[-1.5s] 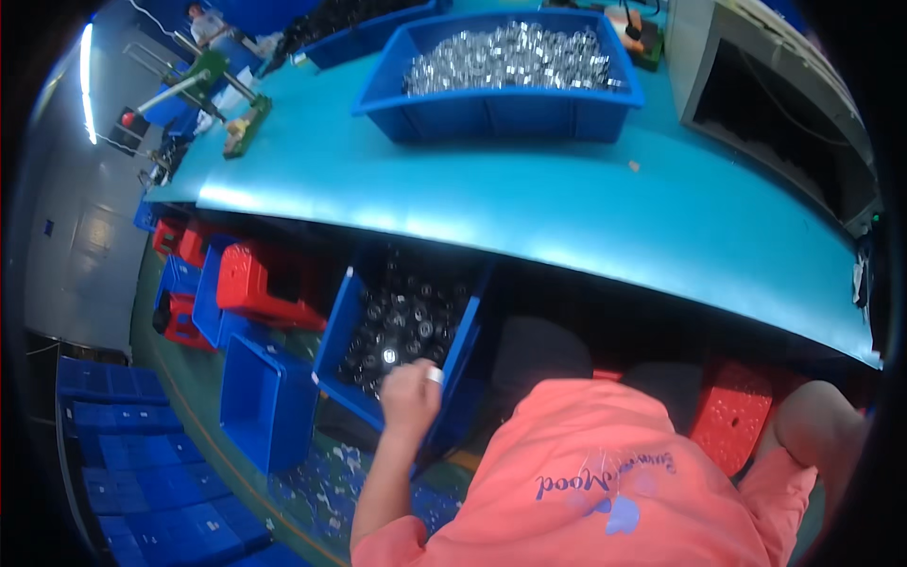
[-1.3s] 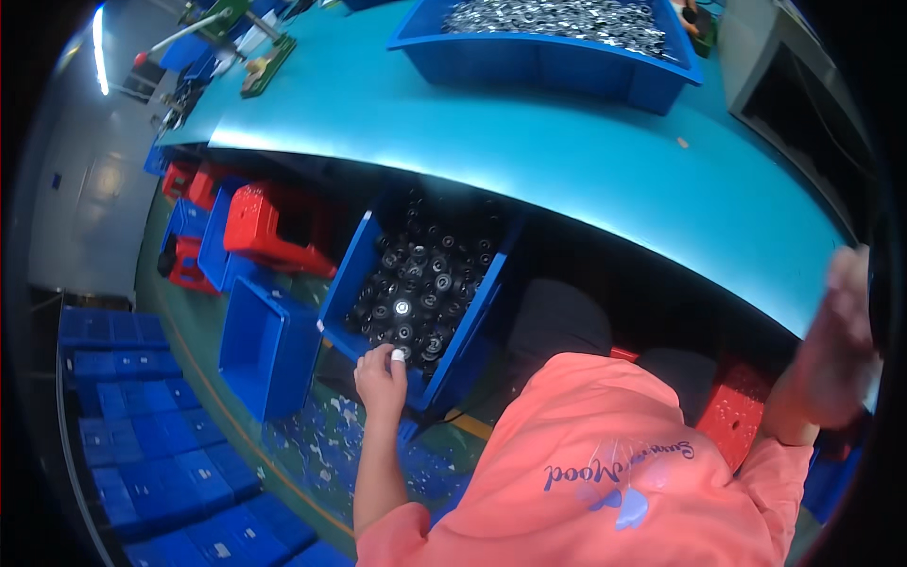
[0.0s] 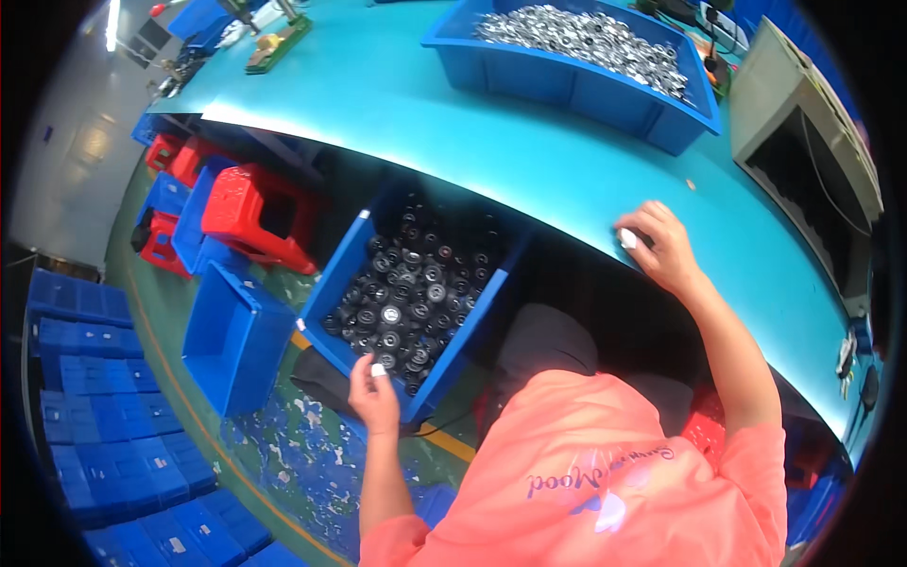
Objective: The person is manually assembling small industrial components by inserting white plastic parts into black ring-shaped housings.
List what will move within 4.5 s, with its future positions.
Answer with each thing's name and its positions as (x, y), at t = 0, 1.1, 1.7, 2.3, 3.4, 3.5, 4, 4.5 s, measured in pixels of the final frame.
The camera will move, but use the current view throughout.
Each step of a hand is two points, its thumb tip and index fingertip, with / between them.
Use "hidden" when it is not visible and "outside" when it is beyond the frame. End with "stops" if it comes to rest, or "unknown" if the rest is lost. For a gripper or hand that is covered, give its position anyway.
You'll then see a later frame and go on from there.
left hand: (374, 371)/(367, 358) (486, 421)/(488, 415) (489, 408)/(495, 399) (569, 388)/(575, 379) (435, 266)/(419, 246) (433, 262)/(418, 249) (485, 251)/(476, 242) (690, 254)/(692, 246)
right hand: (628, 238)/(625, 229) (637, 241)/(632, 230) (637, 239)/(632, 229) (631, 238)/(629, 232) (622, 246)/(623, 239) (620, 244)/(622, 237) (693, 225)/(695, 217) (769, 155)/(773, 145)

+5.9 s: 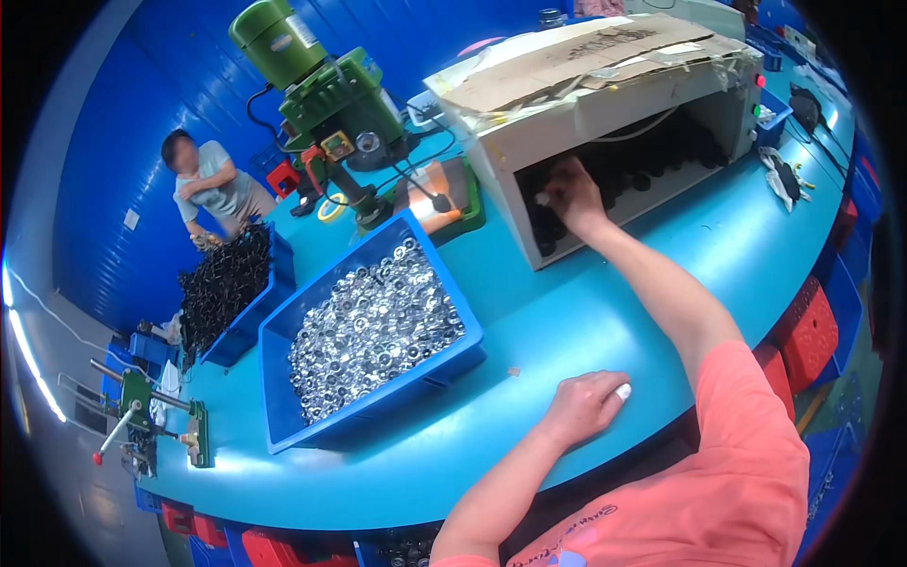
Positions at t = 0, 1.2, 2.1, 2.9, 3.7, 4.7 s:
left hand: (622, 390)/(623, 382) (514, 342)/(530, 334) (516, 344)/(531, 333) (556, 353)/(526, 329) (560, 355)/(526, 333) (559, 356)/(522, 344)
right hand: (545, 198)/(549, 191) (539, 353)/(540, 311) (540, 354)/(538, 312) (558, 344)/(521, 335) (559, 347)/(520, 342) (553, 343)/(521, 347)

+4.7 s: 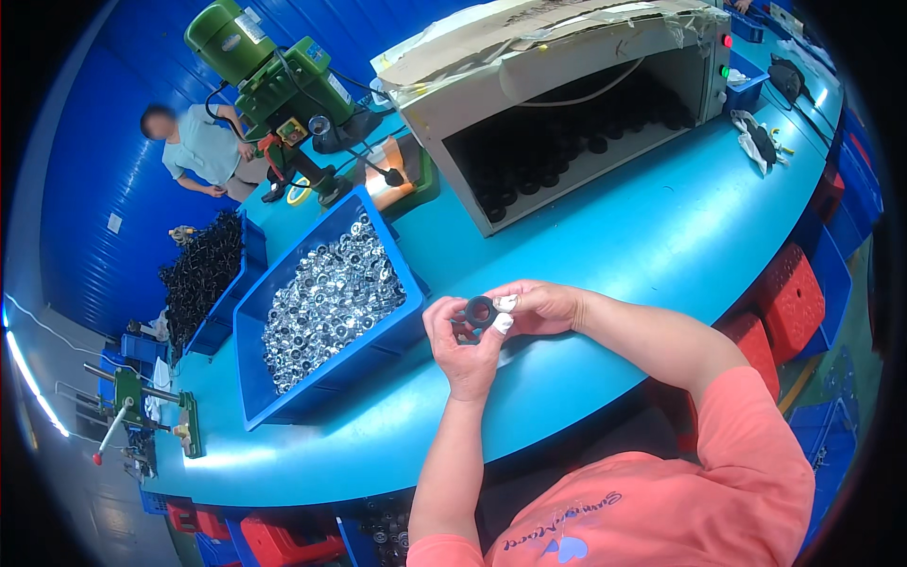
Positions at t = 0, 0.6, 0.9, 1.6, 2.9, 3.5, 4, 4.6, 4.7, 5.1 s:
black plastic ring: (480, 312) (481, 309) (483, 301) (477, 298) (474, 294) stops
left hand: (506, 319)/(467, 307) (506, 319)/(469, 306) (504, 317)/(470, 303) (495, 313)/(474, 309) (458, 305)/(474, 299) (458, 305)/(475, 298) (457, 305)/(477, 298) (462, 303)/(483, 300) stops
right hand: (498, 305)/(470, 311) (498, 306)/(480, 312) (496, 306)/(486, 307) (494, 294)/(476, 305) (487, 319)/(483, 290) (487, 317)/(475, 281) stops

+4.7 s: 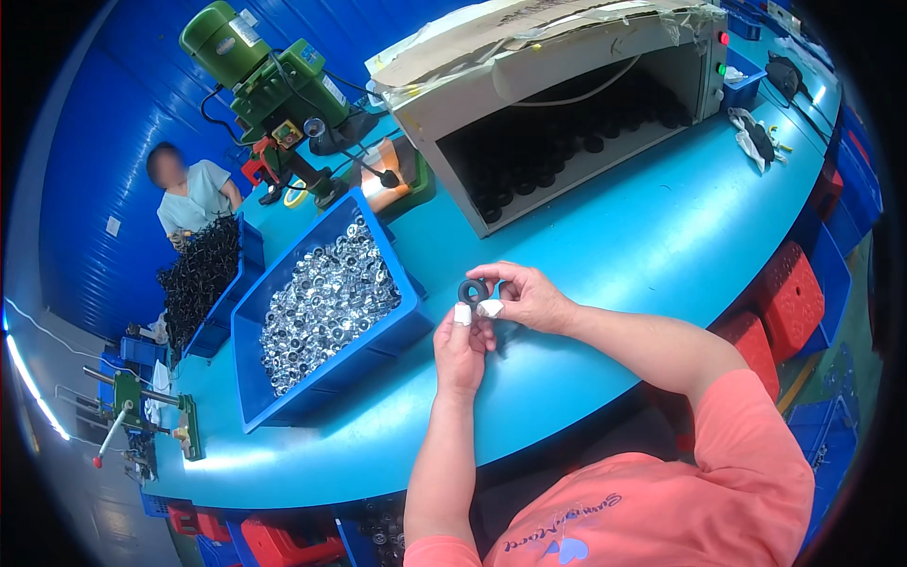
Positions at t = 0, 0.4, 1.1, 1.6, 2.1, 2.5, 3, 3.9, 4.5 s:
left hand: (457, 305)/(478, 302) (460, 305)/(480, 303) (466, 310)/(479, 296) (471, 314)/(483, 298) (465, 309)/(471, 306) (473, 312)/(476, 314) (481, 308)/(479, 306) stops
right hand: (483, 315)/(467, 280) (484, 316)/(468, 282) (484, 329)/(466, 295) (484, 328)/(469, 293) (485, 314)/(478, 300) (487, 310)/(482, 312) (489, 303)/(491, 307) stops

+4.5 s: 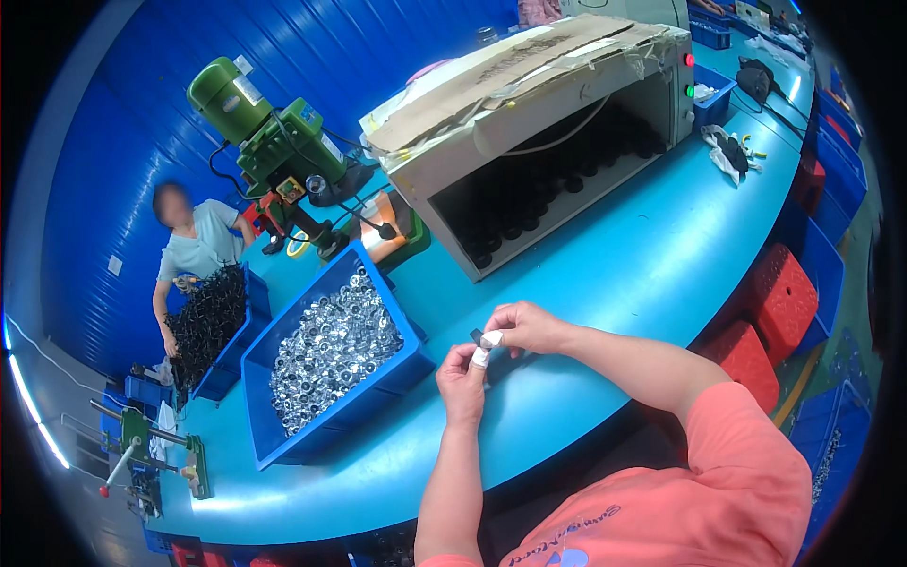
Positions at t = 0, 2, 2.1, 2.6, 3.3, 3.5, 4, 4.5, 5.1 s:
black plastic ring: hidden (490, 257) (488, 264) (474, 330) stops
left hand: (483, 351)/(480, 350) (498, 347)/(495, 338) (494, 345)/(492, 335) (458, 341)/(470, 334) (457, 342)/(467, 332) (457, 341)/(468, 331) (458, 340)/(466, 333) (488, 345)/(454, 323) (482, 344)/(453, 325)
right hand: (486, 344)/(488, 347) (493, 271)/(487, 241) (491, 280)/(485, 249) (478, 349)/(469, 314) (477, 347)/(466, 309) (477, 347)/(467, 309) (479, 346)/(464, 312) (481, 321)/(467, 328) (479, 325)/(464, 335)

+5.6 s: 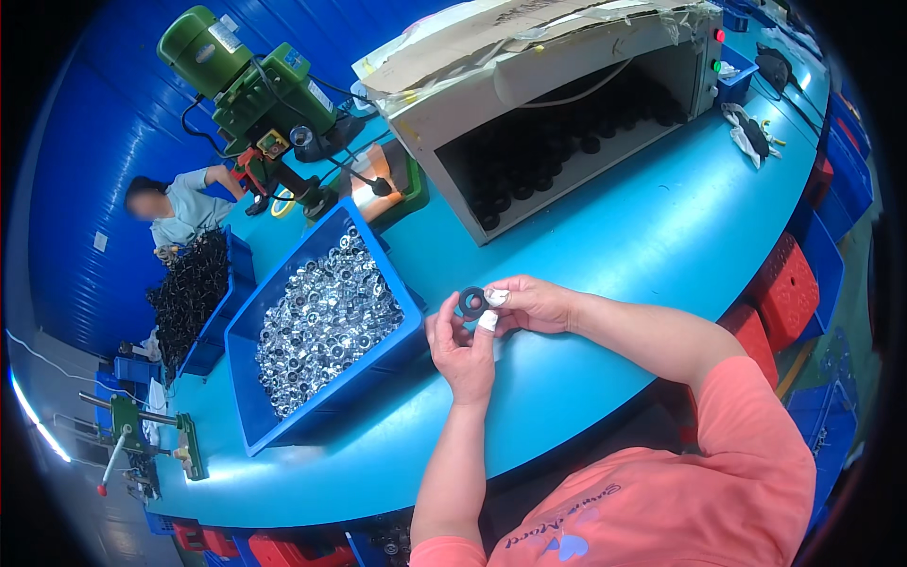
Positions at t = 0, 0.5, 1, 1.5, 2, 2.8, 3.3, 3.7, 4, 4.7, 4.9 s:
left hand: (492, 317)/(459, 296) (491, 315)/(459, 297) (489, 315)/(459, 297) (492, 316)/(471, 303) (491, 316)/(475, 306) (486, 315)/(475, 311) (464, 320)/(477, 307) (465, 318)/(478, 304) (462, 314)/(479, 300) (463, 314)/(477, 307) (464, 313)/(477, 308)
right hand: (487, 296)/(469, 305) (489, 293)/(471, 304) (489, 293)/(471, 304) (488, 294)/(472, 306) (487, 296)/(472, 307) (483, 303)/(482, 308) (485, 329)/(467, 289) stops

